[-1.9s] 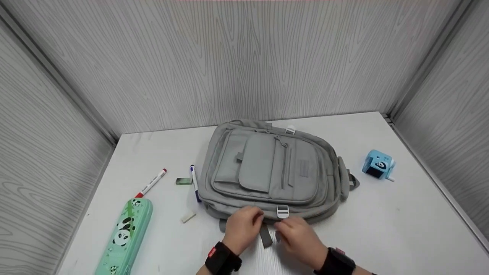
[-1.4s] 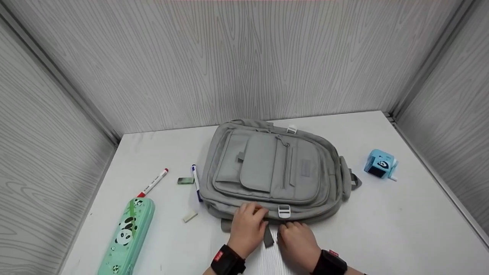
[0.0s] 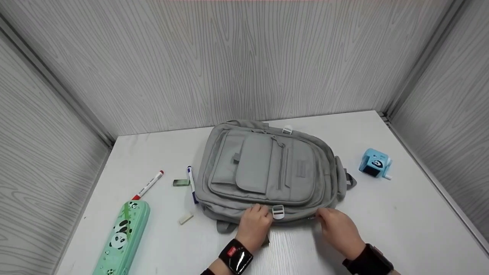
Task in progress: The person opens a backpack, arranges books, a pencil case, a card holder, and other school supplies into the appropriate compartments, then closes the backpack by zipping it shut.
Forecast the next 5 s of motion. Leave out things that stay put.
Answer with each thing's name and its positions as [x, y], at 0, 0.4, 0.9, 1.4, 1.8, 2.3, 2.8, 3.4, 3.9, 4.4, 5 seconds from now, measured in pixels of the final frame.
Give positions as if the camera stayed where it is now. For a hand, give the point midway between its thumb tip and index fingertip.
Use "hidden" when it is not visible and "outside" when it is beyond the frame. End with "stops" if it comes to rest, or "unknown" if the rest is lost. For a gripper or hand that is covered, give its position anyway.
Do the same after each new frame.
gray backpack: [268, 172] [266, 173] [265, 174] [262, 174] [262, 175] [261, 175] [260, 178] [259, 184] [256, 183] stops
left hand: [263, 212] [259, 214] [251, 212] [234, 207] [286, 220] [304, 222] [291, 233] [256, 239] [236, 232] [233, 222] [291, 224]
right hand: [316, 215] [339, 200] [345, 192] [333, 213] [326, 218] [328, 214] [327, 208] [332, 202] [328, 207] [316, 222] [313, 219]

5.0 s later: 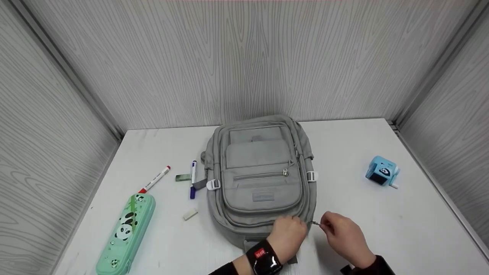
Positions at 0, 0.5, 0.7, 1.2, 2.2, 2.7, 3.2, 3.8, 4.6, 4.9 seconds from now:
gray backpack: [261, 183] [260, 184] [259, 184] [259, 184] [259, 185] [259, 186] [259, 186] [259, 186] [275, 174] [275, 174]
left hand: [295, 226] [288, 230] [285, 232] [284, 233] [280, 236] [266, 236] [265, 237] [263, 234] [224, 194] [243, 193]
right hand: [317, 223] [317, 209] [318, 198] [318, 172] [313, 171] [313, 178] [314, 164] [310, 160] [318, 195] [306, 205]

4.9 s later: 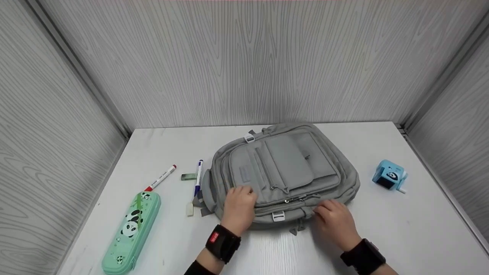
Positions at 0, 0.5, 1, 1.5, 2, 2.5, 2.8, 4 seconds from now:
left hand: [249, 194] [303, 202] [304, 205] [287, 202] [262, 208] [238, 209] [233, 210] [238, 214]
right hand: [312, 208] [305, 211] [304, 211] [307, 212] [307, 212] [309, 208] [317, 209] [339, 190]

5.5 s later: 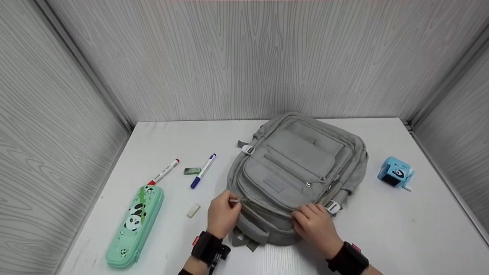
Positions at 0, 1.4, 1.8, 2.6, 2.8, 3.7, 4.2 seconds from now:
left hand: [234, 198] [259, 220] [277, 221] [268, 212] [258, 199] [236, 155] [191, 178]
right hand: [291, 212] [339, 193] [337, 187] [291, 210] [293, 210] [292, 213] [309, 210]

